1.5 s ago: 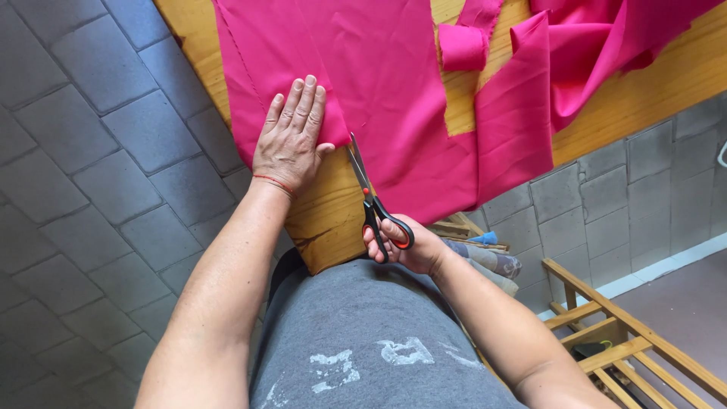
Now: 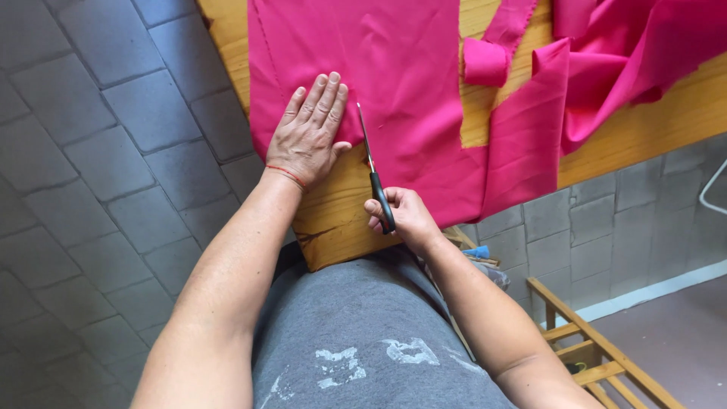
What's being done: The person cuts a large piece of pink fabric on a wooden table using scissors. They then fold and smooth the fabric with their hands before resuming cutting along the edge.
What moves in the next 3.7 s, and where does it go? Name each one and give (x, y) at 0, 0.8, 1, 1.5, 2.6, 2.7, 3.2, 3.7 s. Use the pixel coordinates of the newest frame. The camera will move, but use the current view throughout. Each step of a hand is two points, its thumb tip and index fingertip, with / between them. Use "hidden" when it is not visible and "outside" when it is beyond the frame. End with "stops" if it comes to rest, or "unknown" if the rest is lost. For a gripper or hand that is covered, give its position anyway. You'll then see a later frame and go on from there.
black-handled scissors: (374, 175) (376, 162) (376, 162) (374, 154) (369, 133) (370, 132) (369, 122) (366, 111)
right hand: (362, 202)/(373, 212) (367, 191)/(377, 200) (365, 191)/(377, 201) (363, 181)/(376, 192) (358, 159)/(371, 172) (357, 156)/(371, 172) (353, 141)/(366, 162) (354, 136)/(365, 150)

